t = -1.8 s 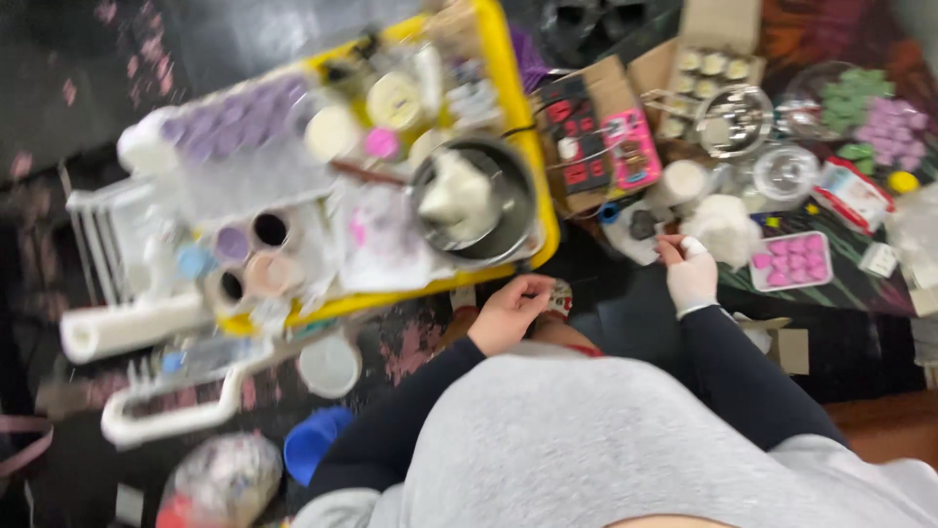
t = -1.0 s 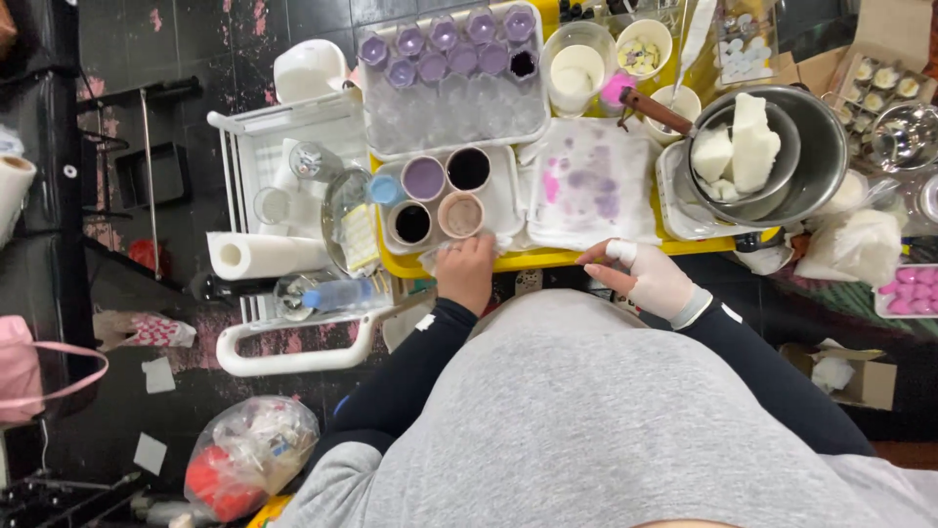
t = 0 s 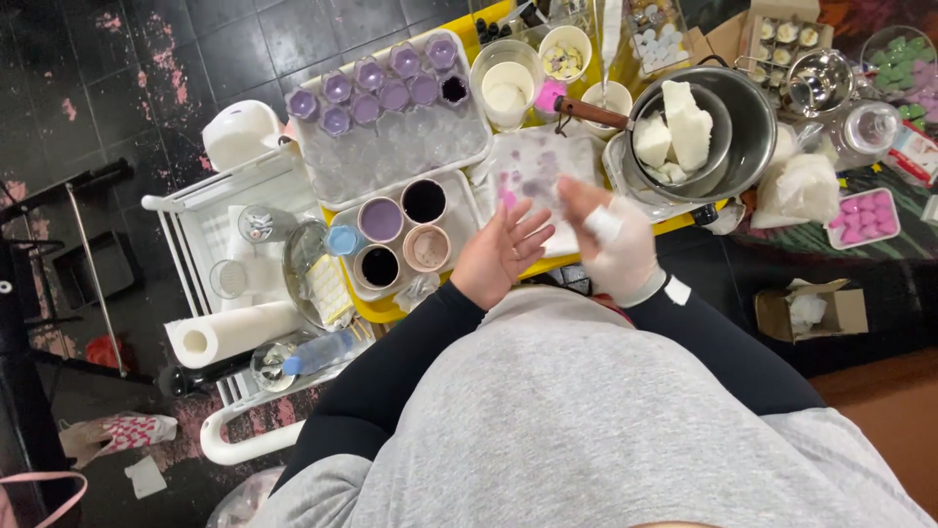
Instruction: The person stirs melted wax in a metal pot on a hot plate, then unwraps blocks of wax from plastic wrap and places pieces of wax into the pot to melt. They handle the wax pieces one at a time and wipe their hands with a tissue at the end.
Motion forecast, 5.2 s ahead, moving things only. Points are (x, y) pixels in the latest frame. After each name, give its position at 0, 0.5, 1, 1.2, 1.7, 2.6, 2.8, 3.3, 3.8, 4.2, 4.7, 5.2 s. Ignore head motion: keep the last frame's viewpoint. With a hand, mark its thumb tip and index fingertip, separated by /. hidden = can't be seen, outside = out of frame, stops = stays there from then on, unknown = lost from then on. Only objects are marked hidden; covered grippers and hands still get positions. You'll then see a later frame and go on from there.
white tissue: (550, 201) (534, 211) (497, 235) (510, 238) (488, 235) (496, 247) (498, 206) (522, 195) (536, 210) (530, 197) (522, 215) (534, 194)
left hand: (503, 206)/(533, 202) (447, 197)/(502, 197) (442, 191)/(494, 181) (433, 189)/(499, 175) (523, 228)/(463, 157) (521, 226)/(524, 185) (529, 237)/(537, 197) (527, 235)/(536, 193) (541, 269)/(562, 255) (533, 269)/(551, 253) (543, 271)/(558, 252) (483, 198)/(536, 200)
right hand: (580, 213)/(564, 181) (561, 221)/(537, 188) (532, 241)/(509, 218) (529, 253)/(502, 242) (523, 259)/(486, 252) (545, 265)/(513, 240) (531, 242)/(494, 220) (543, 233)/(522, 210) (553, 227)/(533, 210) (551, 230)/(530, 211) (555, 232)/(525, 215) (555, 237)/(526, 204)

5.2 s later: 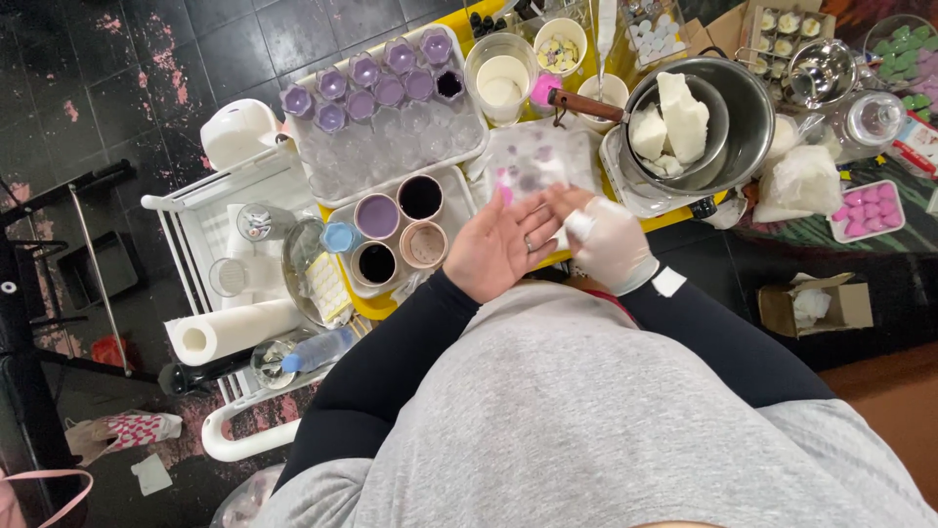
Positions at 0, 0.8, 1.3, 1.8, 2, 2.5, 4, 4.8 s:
white tissue: (550, 188) (488, 231) (523, 185) (546, 171) (544, 219) (563, 225) (557, 245) (582, 197)
left hand: (496, 189)/(550, 194) (537, 203)/(521, 146) (524, 199)/(508, 151) (549, 225)/(555, 197) (536, 212)/(542, 190) (531, 211)/(529, 206) (570, 235)/(527, 167) (470, 211)/(568, 210)
right hand: (569, 234)/(541, 198) (534, 281)/(504, 270) (568, 223)/(538, 198) (575, 205)/(558, 179) (569, 224)/(552, 199) (607, 238)/(608, 231) (577, 275)/(542, 276) (617, 227)/(577, 221)

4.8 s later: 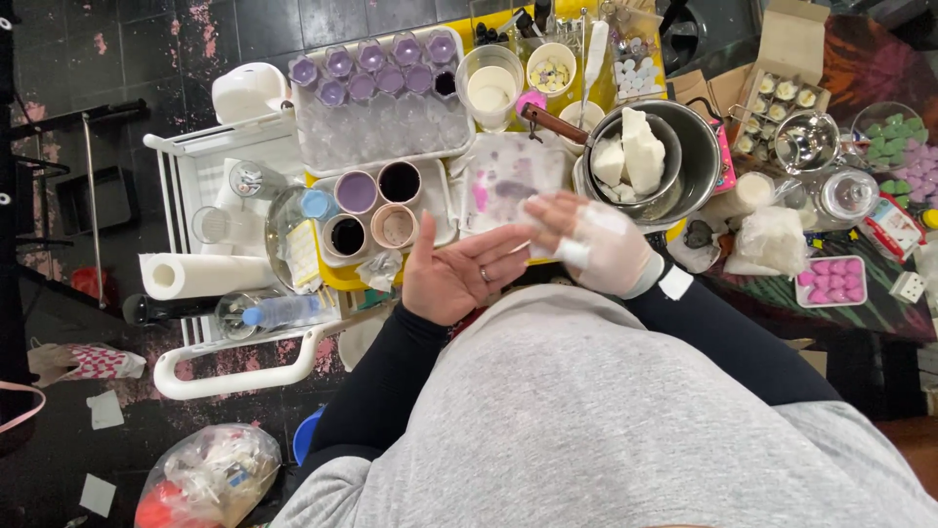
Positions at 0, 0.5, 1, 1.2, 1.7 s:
white tissue: (531, 217) (536, 242) (544, 228) (511, 253) (518, 267)
left hand: (423, 211)/(516, 227) (488, 264)/(519, 232) (501, 274)/(505, 260) (528, 293)/(524, 284) (514, 293)/(500, 259)
right hand: (560, 253)/(520, 239) (546, 226)/(521, 209) (568, 202)/(538, 200) (539, 218)/(507, 225) (519, 262)/(519, 236)

